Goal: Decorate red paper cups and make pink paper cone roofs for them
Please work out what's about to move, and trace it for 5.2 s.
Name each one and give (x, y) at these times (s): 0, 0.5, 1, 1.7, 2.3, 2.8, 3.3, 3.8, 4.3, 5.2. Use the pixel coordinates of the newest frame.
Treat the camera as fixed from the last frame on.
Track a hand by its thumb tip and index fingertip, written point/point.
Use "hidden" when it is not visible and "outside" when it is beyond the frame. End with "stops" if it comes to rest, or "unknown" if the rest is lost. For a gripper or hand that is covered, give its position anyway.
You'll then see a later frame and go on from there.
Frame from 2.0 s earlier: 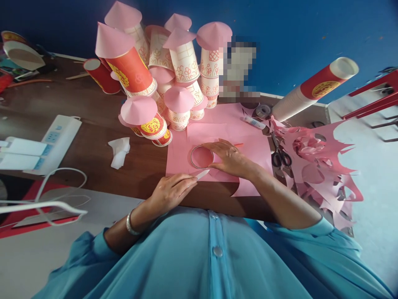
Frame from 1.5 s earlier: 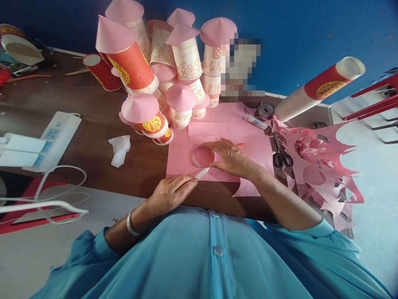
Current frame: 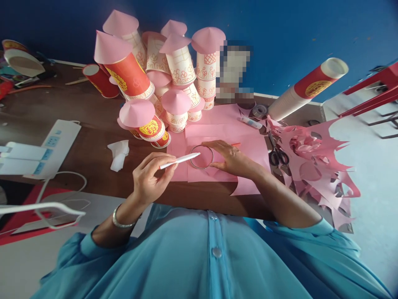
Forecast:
white pen: (180, 160) (202, 142) (265, 133) (269, 128) (253, 136) (253, 130) (255, 124) (261, 125) stops
red pen cap: (236, 144) (236, 144) (236, 144) (231, 133) (227, 136) (234, 124) (243, 120) stops
thin tape ring: (201, 157) (201, 157) (201, 157) (201, 157) (201, 157) (201, 157) (201, 156) (170, 162) (145, 162) (145, 163)
left hand: (175, 163)/(177, 162) (197, 148)/(199, 147) (211, 156)/(213, 146) (231, 135)/(230, 135) (227, 137)/(228, 136) (225, 137)/(231, 126) (200, 166)/(204, 147) (170, 169)/(169, 152) (150, 170)/(151, 152) (187, 172)/(188, 170)
right hand: (209, 164)/(199, 146) (221, 151)/(213, 139) (256, 134)/(249, 129) (272, 126)/(269, 131) (254, 133)/(253, 138) (253, 130)/(249, 130) (260, 127)/(258, 121) (255, 153)/(250, 150) (281, 157)/(277, 155) (282, 158)/(282, 153)

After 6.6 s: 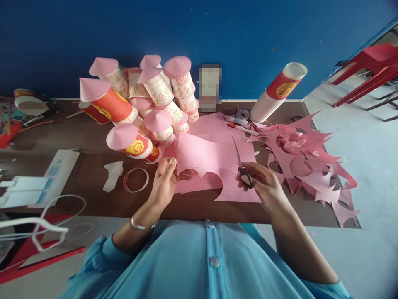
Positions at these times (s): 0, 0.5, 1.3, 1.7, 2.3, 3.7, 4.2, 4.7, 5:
black-handled scissors: (242, 168) (240, 182) (242, 179) (288, 196) (247, 193) (234, 186) (236, 187) (237, 188) (235, 185)
pink paper sheet with traced circle: (215, 162) (220, 162) (225, 169) (233, 132) (222, 104) (219, 98) (218, 101) stops
left hand: (176, 159)/(176, 164) (190, 139)/(195, 159) (197, 144)/(201, 153) (213, 129)/(213, 130) (189, 156)/(187, 135) (182, 157)/(184, 144) (183, 161)/(180, 143) unknown
right hand: (242, 175)/(239, 166) (236, 187)/(231, 179) (234, 184)/(229, 174) (252, 217)/(240, 185) (223, 200)/(217, 177) (217, 188)/(215, 175) (220, 188)/(215, 176) stops

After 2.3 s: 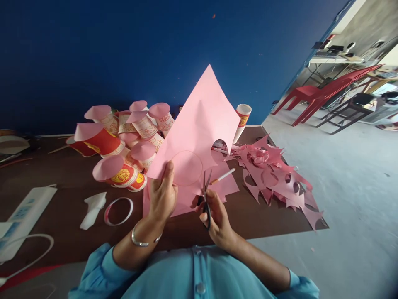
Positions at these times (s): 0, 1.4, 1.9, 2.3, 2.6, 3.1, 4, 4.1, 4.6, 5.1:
pink paper sheet with traced circle: (199, 133) (195, 129) (195, 131) (196, 132) (197, 132) (198, 132) (201, 135) (202, 134) (194, 145) (179, 162)
left hand: (173, 179)/(170, 161) (167, 180)/(168, 169) (168, 184)/(164, 168) unknown
right hand: (202, 215)/(198, 195) (197, 205)/(196, 193) (199, 204)/(196, 194) (200, 204)/(197, 194) (198, 205)/(194, 194) (199, 205)/(195, 195) stops

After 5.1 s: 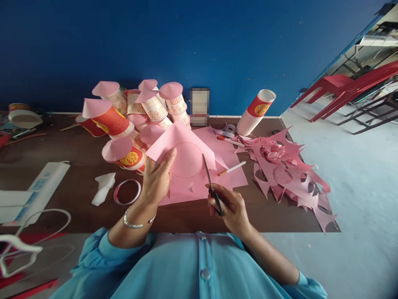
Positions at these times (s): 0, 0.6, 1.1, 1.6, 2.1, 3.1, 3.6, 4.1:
pink paper sheet with traced circle: (188, 149) (189, 152) (193, 153) (195, 155) (196, 156) (197, 159) stops
left hand: (176, 159)/(176, 149) (188, 156)/(179, 140) (189, 156)/(182, 140) (192, 159)/(185, 144) (190, 159)/(183, 144) (192, 162)/(188, 141) (191, 164)/(189, 151) (190, 165)/(189, 148)

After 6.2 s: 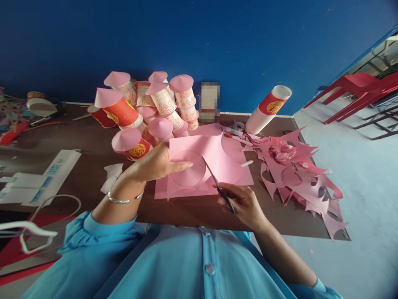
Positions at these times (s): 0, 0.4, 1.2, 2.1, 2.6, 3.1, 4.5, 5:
left hand: (196, 163)/(195, 142) (196, 163)/(200, 136) (194, 166)/(196, 147) (194, 167)/(192, 154) (192, 169)/(187, 161) (191, 170)/(184, 164) (193, 175)/(178, 169) (199, 162)/(196, 157)

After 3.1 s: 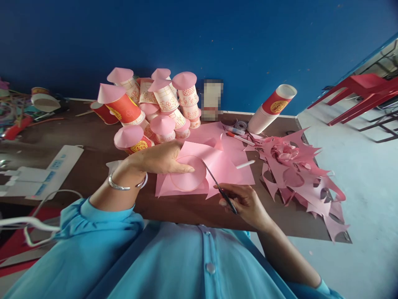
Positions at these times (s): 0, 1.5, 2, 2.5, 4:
black-handled scissors: (220, 187) (220, 188) (223, 185) (223, 179) (222, 181)
pink paper sheet with traced circle: (208, 163) (206, 165) (203, 159) hidden (202, 157)
left hand: (192, 168)/(185, 162) (195, 173)/(179, 167) (201, 160)/(197, 155) unknown
right hand: (218, 200)/(213, 191) (219, 199)/(213, 192) (221, 195)/(216, 189) (223, 188)/(213, 181) (217, 191)/(214, 180)

